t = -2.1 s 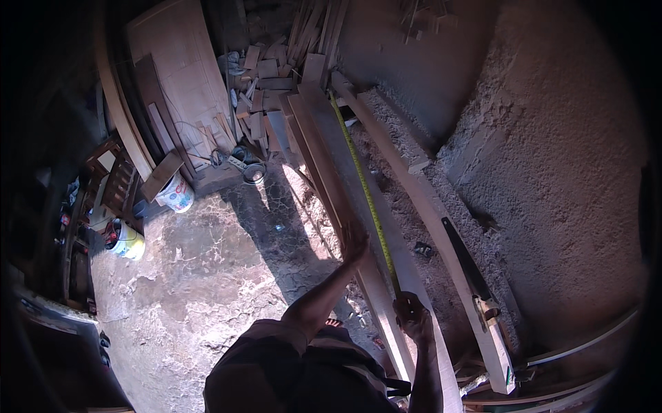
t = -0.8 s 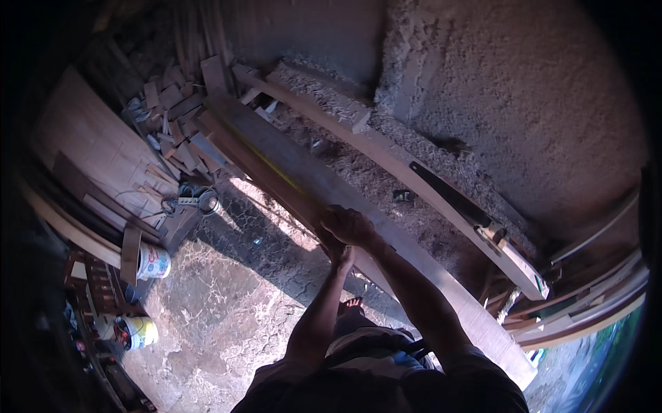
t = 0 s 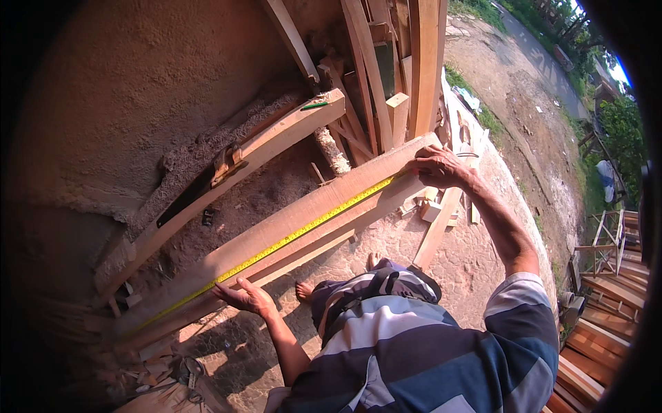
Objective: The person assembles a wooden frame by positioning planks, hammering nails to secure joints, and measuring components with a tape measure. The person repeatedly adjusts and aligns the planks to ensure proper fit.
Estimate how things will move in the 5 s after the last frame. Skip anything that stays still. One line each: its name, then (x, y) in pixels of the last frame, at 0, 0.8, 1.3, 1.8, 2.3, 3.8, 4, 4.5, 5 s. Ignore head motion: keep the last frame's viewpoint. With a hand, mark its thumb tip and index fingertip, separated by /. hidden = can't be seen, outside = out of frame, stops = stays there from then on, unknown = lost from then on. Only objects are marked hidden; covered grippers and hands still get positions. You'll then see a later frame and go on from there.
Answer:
tape measure with blue case and yellow blade: (419, 168) (424, 166) (421, 166) (419, 166) (419, 166) (420, 166) (420, 167) (427, 177) (426, 235)
left hand: (238, 277)/(215, 282) (343, 224)/(331, 207) (386, 204)/(377, 163) (384, 208)/(380, 162) (386, 207)/(379, 162) (396, 159)/(387, 161) (394, 155)/(385, 161) (380, 201)/(374, 213) (215, 319)/(220, 316)
right hand: (423, 174)/(408, 166) (430, 169)/(416, 165) (428, 168)/(415, 165) (427, 166)/(413, 165) (429, 168)/(413, 164) (426, 167)/(412, 164) (426, 168)/(413, 165) (430, 177)/(419, 173) (429, 243)/(412, 239)

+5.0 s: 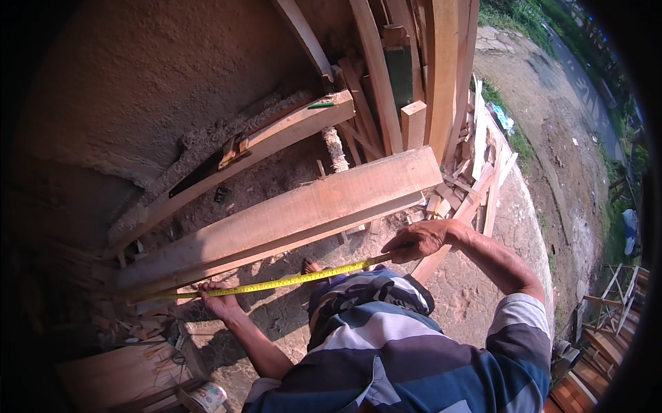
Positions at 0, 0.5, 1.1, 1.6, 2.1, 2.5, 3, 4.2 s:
tape measure with blue case and yellow blade: (401, 253) (335, 272) (306, 279) (284, 191) (294, 119) (288, 114) stops
long wide wooden plank: (284, 217) (284, 217) (284, 217) (284, 217) (284, 217) (271, 216) (283, 222) (281, 227)
left hand: (197, 287)/(201, 285) (193, 289)/(195, 287) (222, 279)/(230, 277) (262, 254)/(258, 246) (218, 274)/(209, 278) (219, 264)/(203, 272) (215, 254)/(201, 264) (173, 265)/(183, 257)
right hand: (395, 262)/(384, 254) (336, 281)/(322, 269) (303, 288)/(292, 265) (276, 199)/(280, 167) (288, 127)/(285, 117) (290, 136)/(290, 116) (419, 149)/(423, 153) (393, 170)/(389, 161)

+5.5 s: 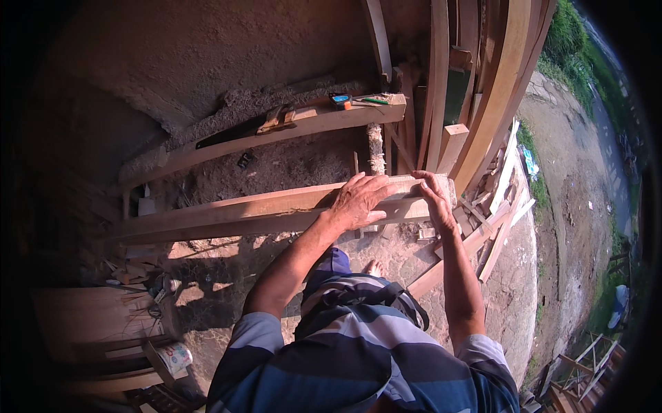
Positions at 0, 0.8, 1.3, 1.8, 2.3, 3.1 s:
long wide wooden plank: (284, 209) (266, 213) (223, 218) (226, 219) (285, 210) (272, 207)
hand saw with wooden handle: (242, 129) (242, 129) (242, 129) (243, 130) (380, 68) (424, 230)
left hand: (382, 215)/(396, 187) (394, 204)/(408, 195) (399, 192)/(407, 182) (393, 191)/(399, 178) (389, 209)/(404, 188) (385, 197)/(391, 168)
right hand: (422, 183)/(414, 175) (369, 123)/(367, 117) (296, 135)/(292, 128) (282, 123)/(279, 126) (423, 152)/(443, 101) (424, 305)/(443, 285)

